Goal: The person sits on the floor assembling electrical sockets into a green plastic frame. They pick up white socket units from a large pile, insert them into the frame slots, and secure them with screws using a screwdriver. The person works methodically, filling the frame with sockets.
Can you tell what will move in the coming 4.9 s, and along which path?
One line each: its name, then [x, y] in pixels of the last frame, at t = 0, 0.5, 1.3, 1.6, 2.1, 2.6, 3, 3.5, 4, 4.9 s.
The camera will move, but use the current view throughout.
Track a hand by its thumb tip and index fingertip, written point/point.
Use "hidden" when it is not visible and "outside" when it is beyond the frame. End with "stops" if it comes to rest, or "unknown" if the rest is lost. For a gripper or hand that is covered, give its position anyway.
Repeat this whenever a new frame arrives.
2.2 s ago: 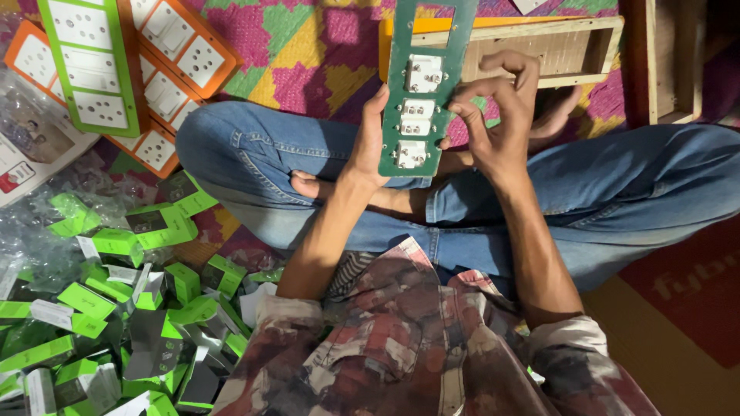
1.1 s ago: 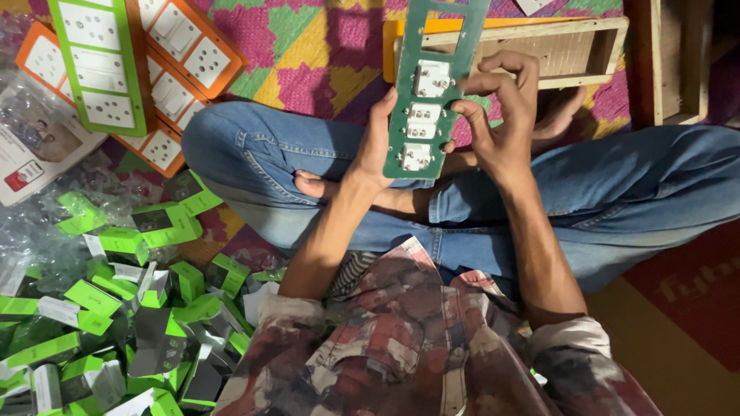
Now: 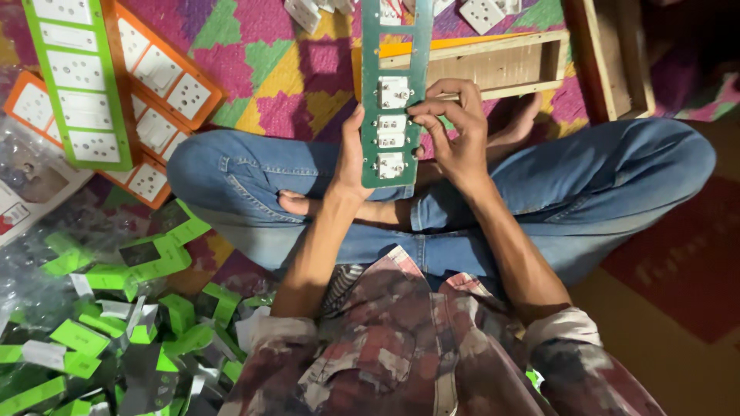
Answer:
dark green socket frame: [395, 67] [375, 60] [366, 40] [373, 43] [374, 44] [385, 64] [391, 72] [392, 81] [397, 85] [390, 53]
left hand: [358, 103]/[409, 108] [346, 105]/[397, 89] [336, 78]/[386, 64] [343, 83]/[386, 67] [346, 80]/[391, 69] [366, 123]/[378, 65] [400, 120]/[393, 91] [404, 120]/[395, 90] [409, 116]/[397, 95] [402, 98]/[387, 75]
right hand: [417, 116]/[417, 108] outside outside outside outside outside [512, 50]/[520, 37] [456, 82]/[459, 67] [461, 81]/[462, 71] [441, 88]/[452, 69]

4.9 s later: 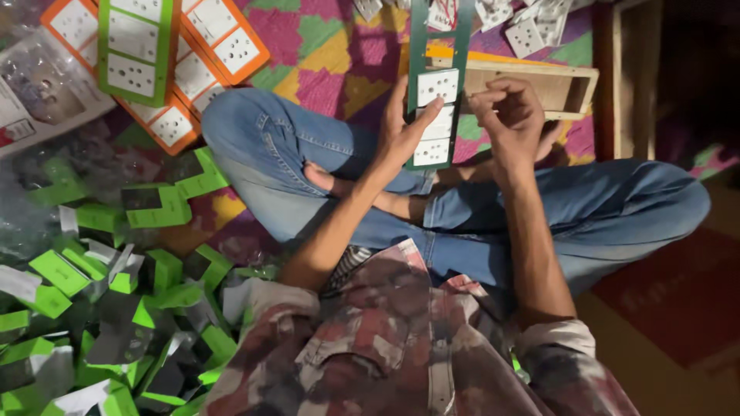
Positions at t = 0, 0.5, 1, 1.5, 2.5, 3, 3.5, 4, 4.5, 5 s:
dark green socket frame: [439, 60] [451, 63] [453, 59] [446, 67] [462, 52] [455, 49] [461, 41] [451, 52] [445, 59] [446, 65]
left hand: [440, 105]/[430, 81] [449, 104]/[439, 81] [443, 115]/[433, 84] [441, 111]/[432, 75] [451, 137]/[455, 85] [452, 136]/[452, 79] [438, 121]/[440, 73] [431, 117]/[435, 69] [421, 93]/[427, 62] [415, 105]/[424, 70]
right hand: [477, 105]/[492, 90] [473, 97]/[491, 80] [467, 107]/[483, 99] [461, 104]/[464, 100] [464, 94]/[466, 87] [460, 95]/[463, 82] [441, 103]/[462, 60] [467, 85]/[475, 43] [651, 61]/[604, 15] outside

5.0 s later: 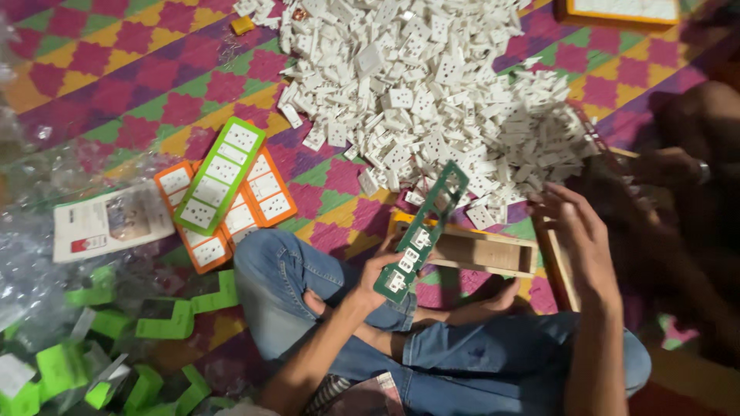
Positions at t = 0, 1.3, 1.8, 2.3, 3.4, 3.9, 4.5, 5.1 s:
left hand: [400, 254]/[409, 233] [389, 274]/[398, 259] [397, 267]/[409, 246] [395, 256]/[406, 231] [383, 265]/[397, 236] [384, 262]/[400, 234] [385, 261]/[401, 234] [391, 257]/[404, 231]

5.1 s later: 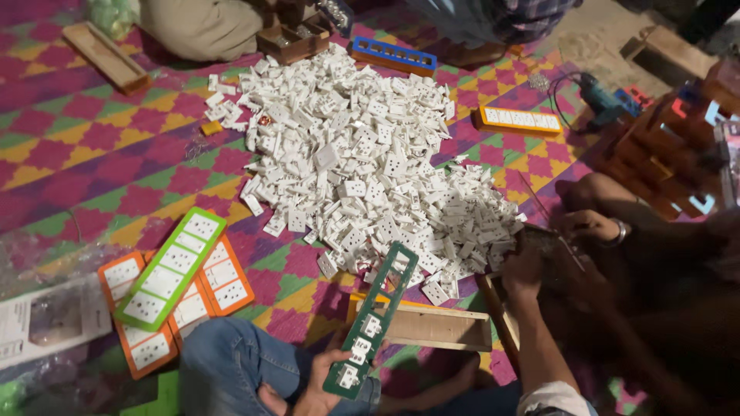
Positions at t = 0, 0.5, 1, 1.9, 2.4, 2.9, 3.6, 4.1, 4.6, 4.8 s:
dark green socket frame: [372, 319] [363, 314] [390, 314] [397, 321] [405, 315] [406, 307] [402, 311] [405, 318] stops
left hand: [346, 353]/[358, 321] [342, 349]/[352, 317] [372, 366]/[366, 335] [384, 346]/[389, 320] [387, 348]/[393, 323] [385, 344]/[391, 321] [383, 339]/[391, 317] stops
right hand: [510, 255]/[522, 235] [486, 274]/[493, 278] [423, 326]/[422, 327] [404, 325]/[400, 320] [408, 328]/[406, 321] [404, 327]/[405, 319] [398, 320]/[404, 314] [400, 315]/[409, 313] stops

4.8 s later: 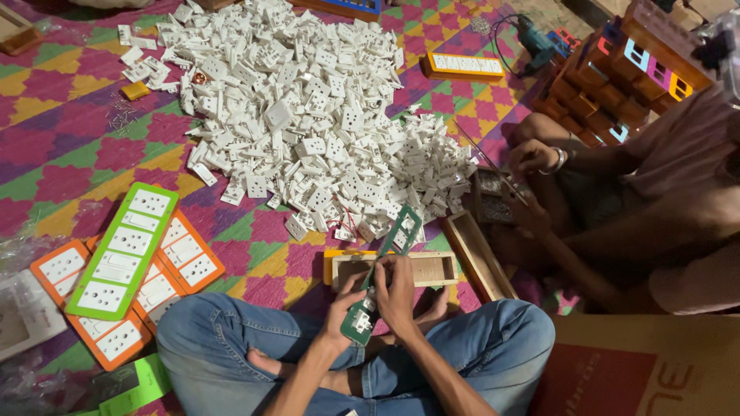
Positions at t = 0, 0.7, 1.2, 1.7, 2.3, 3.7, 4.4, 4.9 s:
dark green socket frame: [382, 275] [378, 275] [380, 275] [380, 270] [382, 270] [370, 263] stops
left hand: [362, 292]/[369, 272] [361, 290]/[367, 271] [361, 291]/[366, 272] [362, 289]/[367, 271] [364, 288]/[370, 270] [347, 280]/[356, 265] stops

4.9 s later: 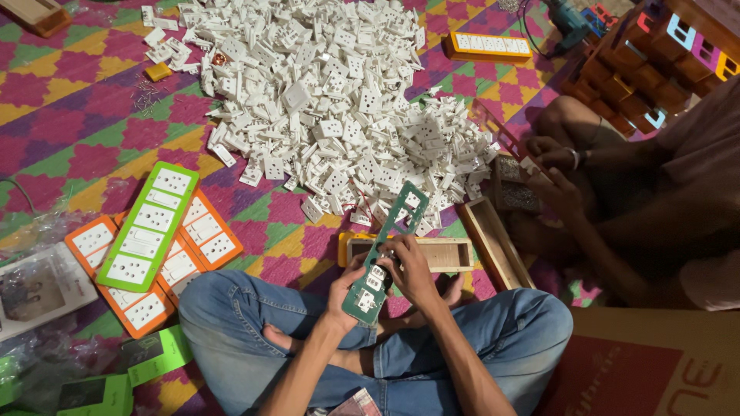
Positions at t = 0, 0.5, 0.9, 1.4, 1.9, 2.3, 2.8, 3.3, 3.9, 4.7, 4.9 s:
left hand: [362, 268]/[371, 254] [362, 268]/[372, 253] [361, 269]/[371, 253] [362, 267]/[371, 252] [360, 267]/[371, 251] [360, 269]/[369, 252] [360, 269]/[369, 253] [360, 270]/[370, 255] [374, 281]/[379, 262] stops

